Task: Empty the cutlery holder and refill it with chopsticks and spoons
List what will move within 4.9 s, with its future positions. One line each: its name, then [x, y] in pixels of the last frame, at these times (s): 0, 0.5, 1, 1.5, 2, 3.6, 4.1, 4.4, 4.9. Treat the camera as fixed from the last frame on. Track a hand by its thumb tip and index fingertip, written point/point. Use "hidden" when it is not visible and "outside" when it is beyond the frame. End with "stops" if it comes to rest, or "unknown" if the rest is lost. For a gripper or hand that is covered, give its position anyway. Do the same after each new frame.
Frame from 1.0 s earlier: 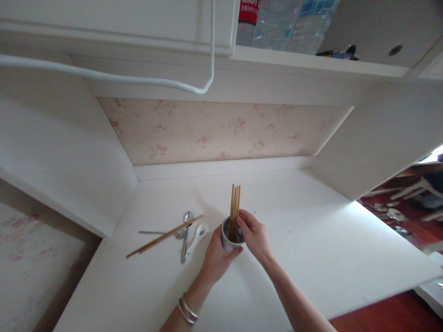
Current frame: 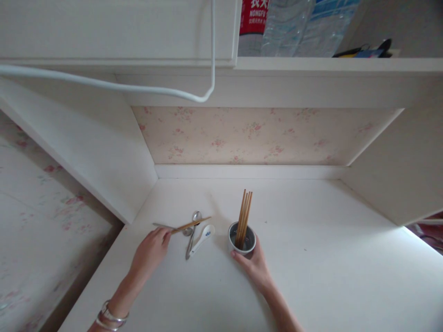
wooden chopstick: [177, 230] [176, 232] [185, 239] [205, 210] [240, 202] hidden hidden hidden hidden
wooden chopstick: [184, 228] [184, 228] [184, 228] [184, 228] [184, 228] [181, 236] [183, 235] [167, 238] [261, 209]
left hand: [171, 234]/[174, 235] [169, 236]/[169, 239] [179, 242]/[176, 253] [204, 221]/[207, 220] [238, 216]/[239, 215] [243, 255]/[231, 230] [243, 259]/[234, 226] unknown
right hand: [233, 252]/[243, 228] [233, 252]/[243, 228] [234, 252]/[244, 228] [233, 252]/[244, 227] [234, 252]/[244, 226] [192, 240]/[191, 237] [192, 232]/[191, 234] [186, 232]/[181, 228] [260, 210]/[265, 199]

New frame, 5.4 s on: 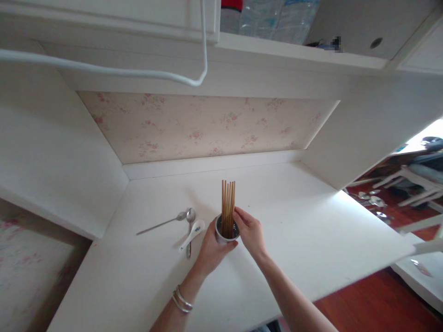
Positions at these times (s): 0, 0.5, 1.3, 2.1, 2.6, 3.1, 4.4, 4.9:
short metal spoon: [190, 231] [190, 231] [191, 232] [187, 206] [227, 212] [223, 218] stops
long thin metal spoon: [163, 224] [163, 224] [163, 224] [163, 224] [163, 224] [163, 224] hidden [158, 233]
left hand: [238, 241]/[226, 216] [239, 241]/[230, 216] [190, 224]/[187, 232] [190, 201]/[186, 200] [226, 207]/[223, 211] [227, 220]/[219, 216] [234, 242]/[220, 217] [234, 242]/[221, 217]
right hand: [235, 213]/[231, 207] [225, 242]/[234, 210] [225, 243]/[230, 218] unknown

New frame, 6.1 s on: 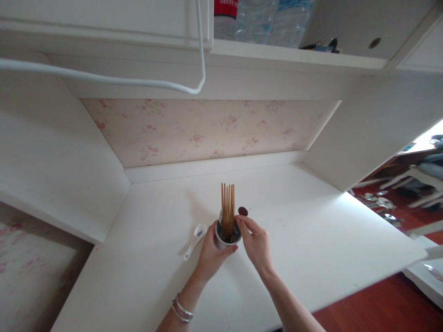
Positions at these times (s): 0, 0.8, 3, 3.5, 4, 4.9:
metal cutlery holder: [228, 235] [230, 235] hidden [236, 236] [231, 235] [269, 192]
short metal spoon: [221, 219] [221, 219] [221, 219] [221, 219] [221, 219] [262, 181]
long thin metal spoon: [239, 222] [238, 220] [238, 220] [238, 220] [238, 220] [278, 180]
white ceramic spoon: [196, 240] [196, 240] [232, 228] [231, 232] [230, 232] [269, 189]
left hand: [237, 246]/[224, 220] [236, 247]/[227, 221] [229, 226]/[228, 227] [226, 229]/[223, 230] [205, 234]/[199, 248] [207, 240]/[199, 253]
right hand: [241, 221]/[236, 219] [226, 246]/[233, 219] unknown

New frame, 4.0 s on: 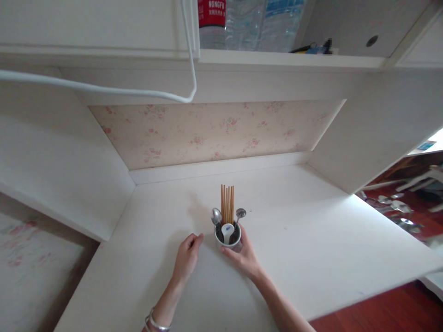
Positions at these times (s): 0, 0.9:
metal cutlery holder: [228, 237] [268, 194]
short metal spoon: [218, 222] [261, 183]
long thin metal spoon: [237, 222] [278, 182]
white ceramic spoon: [227, 233] [268, 191]
right hand: [223, 249]/[232, 221] [261, 197]/[271, 184]

